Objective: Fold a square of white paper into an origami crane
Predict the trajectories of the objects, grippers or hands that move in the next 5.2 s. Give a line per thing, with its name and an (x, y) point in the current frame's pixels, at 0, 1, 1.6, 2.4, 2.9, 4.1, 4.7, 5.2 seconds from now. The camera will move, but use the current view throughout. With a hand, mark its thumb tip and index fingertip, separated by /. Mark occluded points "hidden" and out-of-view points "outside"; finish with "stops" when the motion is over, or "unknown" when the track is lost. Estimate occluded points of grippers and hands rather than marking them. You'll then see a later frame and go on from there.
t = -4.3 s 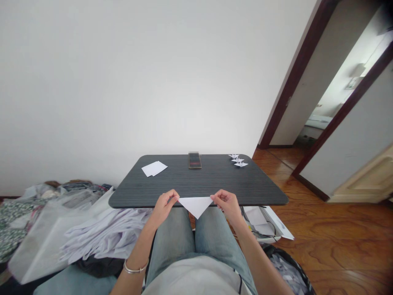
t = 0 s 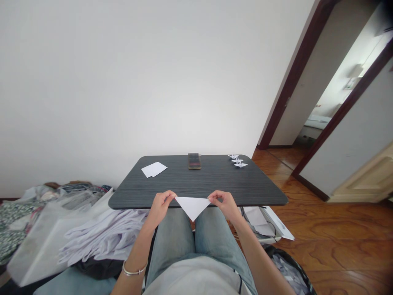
white origami paper sheet: (193, 206) (193, 198) (197, 197) (201, 201) (197, 201) (200, 203) (201, 200) (202, 196)
left hand: (175, 193)/(177, 200) (184, 195)/(186, 188) (186, 193)/(189, 186) (188, 198)/(191, 195) (190, 203)/(193, 199) (194, 208)/(200, 202) (192, 207)/(194, 205) (191, 203)/(188, 207)
right hand: (210, 198)/(209, 200) (207, 199)/(206, 198) (210, 196)/(208, 206) (207, 200)/(205, 196) (207, 203)/(203, 200) (203, 210)/(203, 204) (207, 207)/(207, 207) (207, 200)/(205, 202)

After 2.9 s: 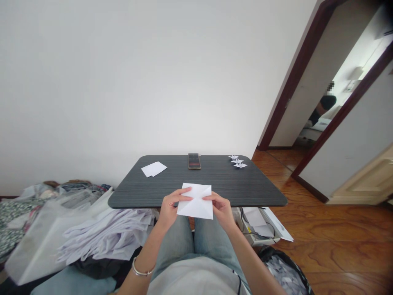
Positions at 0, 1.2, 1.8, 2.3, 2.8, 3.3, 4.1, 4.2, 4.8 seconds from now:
white origami paper sheet: (196, 201) (199, 203) (200, 200) (201, 196) (200, 196) (198, 197) (198, 196) stops
left hand: (189, 203)/(192, 200) (193, 208)/(199, 202) (191, 207)/(193, 206) (190, 203)/(187, 207) (193, 198)/(187, 187) (197, 203)/(190, 185) (197, 203)/(191, 184) (198, 203)/(191, 184) (193, 197)/(183, 182)

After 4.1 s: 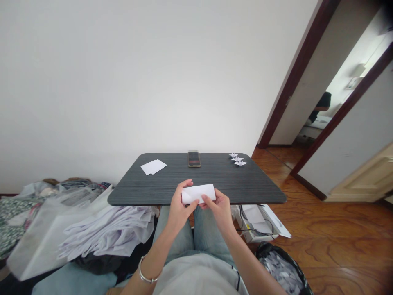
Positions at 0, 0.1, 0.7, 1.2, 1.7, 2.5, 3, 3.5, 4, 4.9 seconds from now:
left hand: (197, 200)/(191, 182) (197, 200)/(191, 181) (192, 195)/(183, 179) (198, 200)/(186, 178) (198, 199)/(185, 177) (199, 201)/(187, 178) (199, 201)/(187, 179) (198, 201)/(188, 178) (199, 202)/(187, 179) (191, 195)/(187, 187)
right hand: (202, 195)/(202, 193) (202, 195)/(203, 193) (204, 194)/(205, 194) (203, 196)/(205, 198) (207, 195)/(207, 199) (208, 197)/(213, 205) (207, 197)/(211, 205) (208, 196)/(216, 193) (208, 197)/(216, 191) (208, 195)/(209, 197)

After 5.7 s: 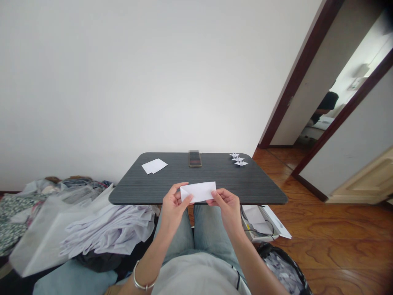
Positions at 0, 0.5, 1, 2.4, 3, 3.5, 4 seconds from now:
right hand: (212, 192)/(211, 196) (211, 192)/(210, 195) (208, 192)/(208, 196) (200, 201)/(200, 203) (203, 200)/(205, 203) (208, 196)/(209, 199) (204, 197)/(206, 203)

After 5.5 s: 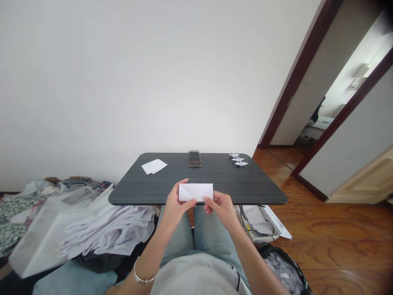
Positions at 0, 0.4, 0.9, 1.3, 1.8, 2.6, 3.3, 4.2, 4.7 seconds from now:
left hand: (198, 199)/(188, 181) (189, 198)/(177, 177) (197, 200)/(189, 183) (196, 201)/(186, 181) (183, 198)/(175, 180) (196, 196)/(193, 202) (193, 197)/(187, 204) (188, 195)/(190, 197) (197, 200)/(194, 202)

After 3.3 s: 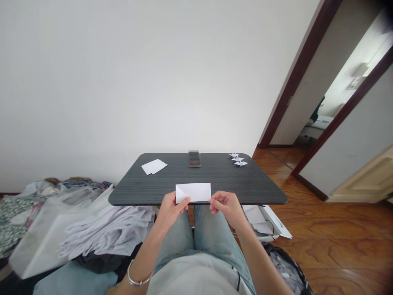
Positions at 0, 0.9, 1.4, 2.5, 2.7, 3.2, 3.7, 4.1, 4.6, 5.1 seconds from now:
left hand: (193, 197)/(187, 204) (188, 195)/(189, 197) (196, 200)/(193, 202) (198, 202)/(195, 195) (196, 202)/(193, 193) (185, 199)/(182, 191) (196, 203)/(193, 192) stops
right hand: (208, 200)/(211, 203) (208, 195)/(209, 200) (206, 197)/(207, 202) (201, 198)/(203, 205) (202, 198)/(204, 205) (205, 196)/(207, 203) (202, 197)/(204, 204) (200, 199)/(202, 204) (198, 201)/(199, 206) (201, 201)/(204, 205)

